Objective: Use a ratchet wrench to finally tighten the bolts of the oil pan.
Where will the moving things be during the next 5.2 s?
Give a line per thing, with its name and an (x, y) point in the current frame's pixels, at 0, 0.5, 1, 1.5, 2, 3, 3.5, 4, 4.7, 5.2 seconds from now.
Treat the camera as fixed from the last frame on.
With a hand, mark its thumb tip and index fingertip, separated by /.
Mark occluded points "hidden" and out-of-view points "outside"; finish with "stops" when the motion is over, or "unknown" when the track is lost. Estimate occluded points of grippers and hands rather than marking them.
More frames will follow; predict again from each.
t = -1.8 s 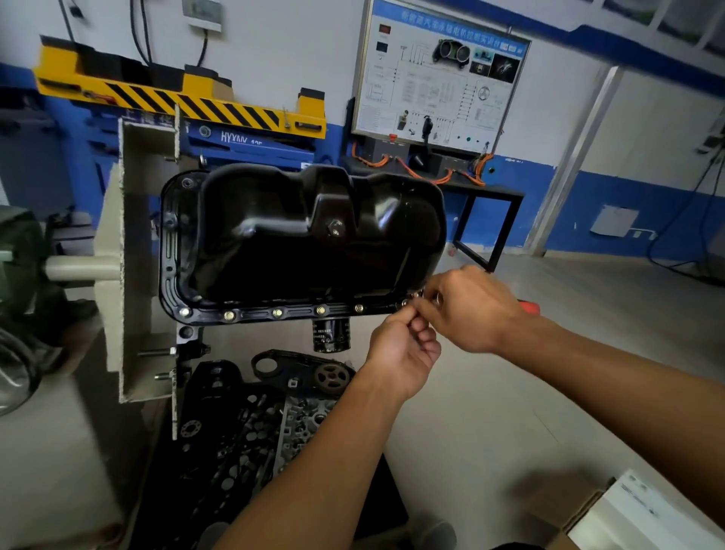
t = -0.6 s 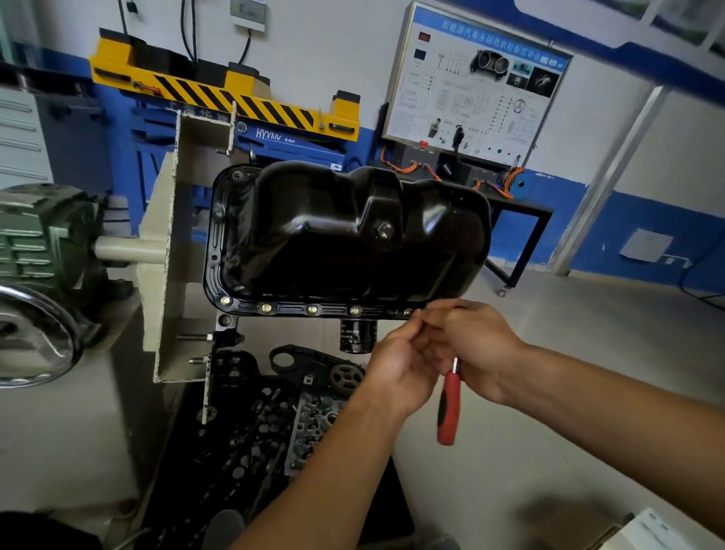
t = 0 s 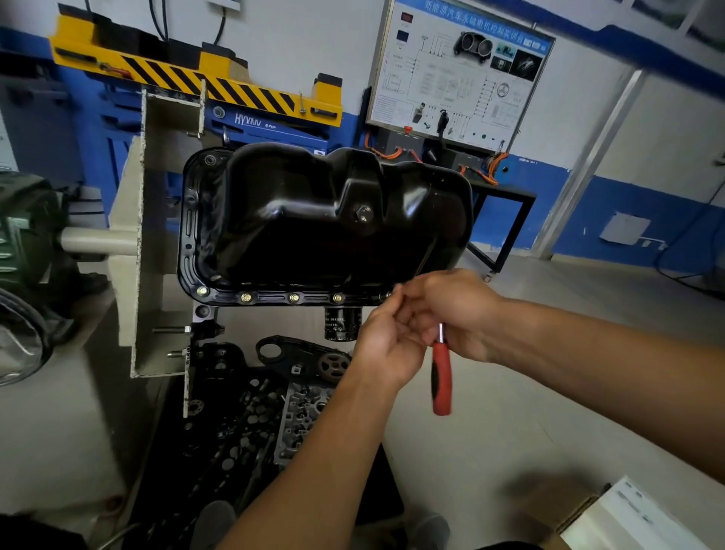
red-handled ratchet wrench: (441, 349) (503, 279) (473, 245) (508, 277) (457, 340) (426, 304) (494, 267) (440, 299) (474, 249) (435, 296)
left hand: (403, 291)/(426, 288) (406, 285)/(420, 290) (412, 296)/(417, 296) (410, 294)/(420, 293) (409, 296)/(420, 296) (410, 296)/(421, 296) (418, 294)/(424, 296) (404, 287)/(417, 289) (416, 281)/(423, 286) (411, 288)/(426, 288)
right hand: (400, 293)/(393, 301) (411, 306)/(412, 301) (434, 308)/(426, 305) (422, 303)/(417, 300) (414, 296)/(411, 296) (418, 310)/(416, 311) (445, 316)/(438, 309) (427, 310)/(441, 312) (447, 286)/(437, 285) (416, 305)/(437, 293)

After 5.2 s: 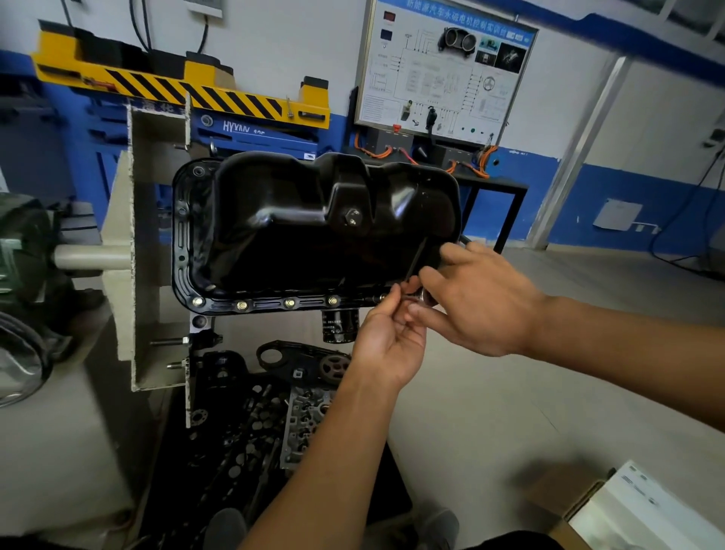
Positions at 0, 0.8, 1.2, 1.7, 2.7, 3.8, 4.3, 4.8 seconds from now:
red-handled ratchet wrench: (428, 295) (413, 316) (379, 391) (340, 319) (352, 276) (350, 294) (384, 310) (337, 354)
left hand: (404, 288)/(419, 287) (401, 297)/(421, 307) (406, 310)/(421, 329) (337, 315)/(327, 353) (365, 277)/(285, 315) (376, 292)/(291, 300) (384, 298)/(374, 336) (373, 296)/(379, 343)
right hand: (409, 305)/(430, 292) (388, 318)/(392, 312) (374, 325)/(370, 306) (332, 320)/(338, 295) (351, 341)/(353, 331) (341, 294)/(333, 289) (372, 292)/(376, 318) (346, 301)/(344, 302)

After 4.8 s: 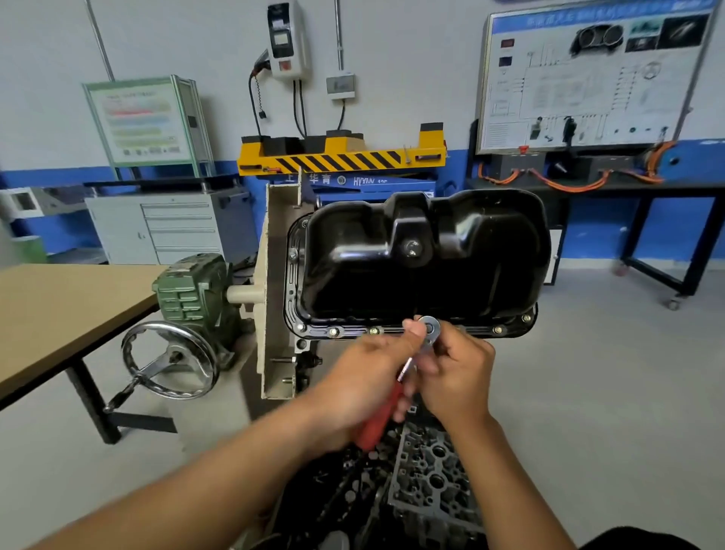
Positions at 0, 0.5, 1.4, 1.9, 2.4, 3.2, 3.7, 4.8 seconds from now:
red-handled ratchet wrench: (399, 380) (404, 326) (421, 321) (444, 381) (475, 390) (513, 401) (514, 268) (477, 389)
left hand: (426, 323)/(435, 371) (424, 312)/(397, 337) (433, 312)/(429, 316) (457, 319)/(467, 319) (408, 331)/(424, 337) (430, 321)/(441, 325) (437, 324)/(432, 336) (437, 325)/(452, 328)
right hand: (416, 330)/(413, 330) (405, 326)/(400, 320) (414, 323)/(407, 325) (440, 345)/(419, 326) (426, 297)/(426, 335) (419, 322)/(429, 350) (430, 341)/(447, 333) (427, 330)/(425, 338)

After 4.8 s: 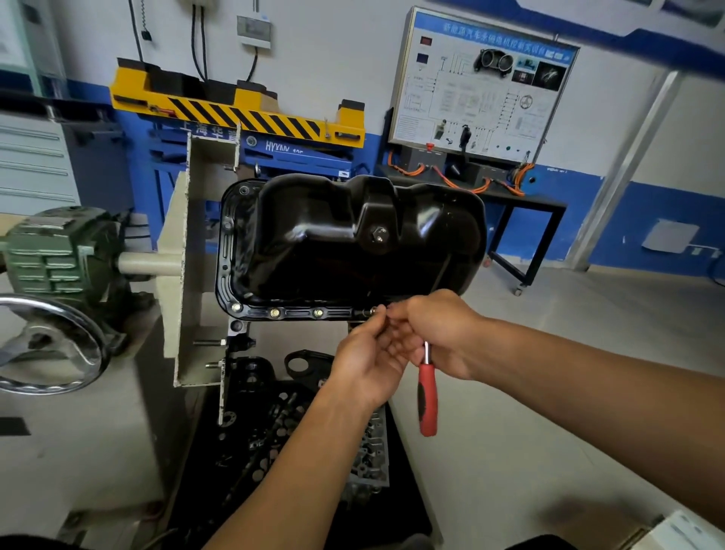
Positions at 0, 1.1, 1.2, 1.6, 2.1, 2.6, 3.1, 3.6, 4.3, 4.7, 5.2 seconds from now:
red-handled ratchet wrench: (427, 367) (398, 318) (431, 372) (398, 322) (404, 386) (397, 322) (470, 274) (442, 364) (398, 318) (401, 372) (388, 317)
right hand: (385, 315)/(388, 323) (391, 325)/(401, 337) (387, 321)/(386, 337) (389, 328)/(405, 342) (376, 331)/(381, 327) (390, 340)/(393, 341) (410, 319)/(405, 318) (390, 327)/(395, 341) (403, 325)/(416, 329) (370, 312)/(377, 322) (380, 323)/(393, 341)

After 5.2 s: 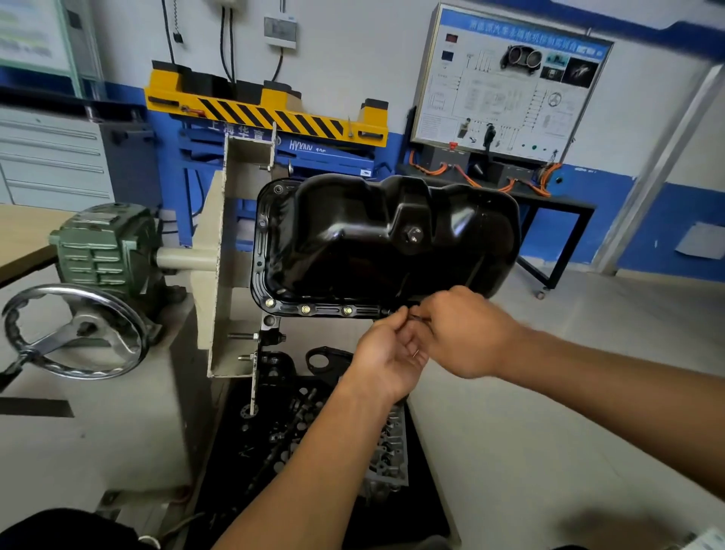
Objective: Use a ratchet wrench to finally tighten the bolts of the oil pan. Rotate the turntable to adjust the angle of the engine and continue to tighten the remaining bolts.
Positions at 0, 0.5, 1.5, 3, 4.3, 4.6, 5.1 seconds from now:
red-handled ratchet wrench: (418, 316) (490, 267) (501, 269) (510, 311) (263, 376) (244, 388) (224, 417)
engine with black oil pan: (389, 247) (389, 247) (389, 247) (389, 247) (389, 247) (364, 249) (362, 246)
left hand: (410, 313)/(424, 314) (413, 311)/(421, 308) (406, 308)/(414, 308) (408, 319)/(420, 315) (18, 382)/outside (28, 377)/(10, 398) (25, 350)/(4, 386)
right hand: (412, 323)/(423, 340) (431, 322)/(426, 321) (407, 314)/(428, 317) (408, 313)/(424, 323) (251, 373)/(252, 397) (224, 385)/(230, 407) (197, 419)/(210, 439)

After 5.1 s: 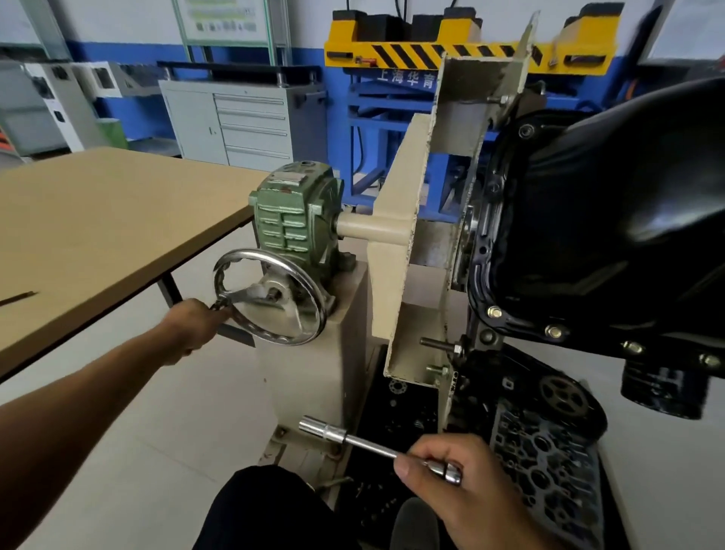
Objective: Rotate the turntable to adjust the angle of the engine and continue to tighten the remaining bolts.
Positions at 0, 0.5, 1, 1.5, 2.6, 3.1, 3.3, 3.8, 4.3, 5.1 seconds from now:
red-handled ratchet wrench: (425, 465) (446, 469) (479, 458) (529, 468) (697, 536) outside (644, 512) (609, 475) (600, 458) outside
chrome handwheel: (271, 296) (270, 296) (272, 297) (267, 296) (282, 307) (282, 307) (282, 307) (278, 294) (266, 295) (276, 313)
engine with black oil pan: (629, 227) (655, 224) (640, 251) (679, 268) outside outside outside (645, 277) (723, 304) outside
left hand: (231, 306)/(217, 336) (221, 279)/(209, 304) (319, 335)/(305, 365) (217, 302)/(201, 335) (635, 482)/(590, 490) (503, 374)/(490, 393) (268, 336)/(252, 336) (318, 307)/(310, 333) (274, 352)/(262, 361) (357, 368)/(358, 395)
right hand: (394, 462)/(404, 485) (415, 462)/(424, 484) (439, 446)/(455, 477) (498, 458)/(493, 477) (660, 497)/outside (638, 502)/(638, 516) (594, 475)/(596, 490) (558, 449)/(565, 467) (578, 447)/(577, 477) (660, 530)/outside

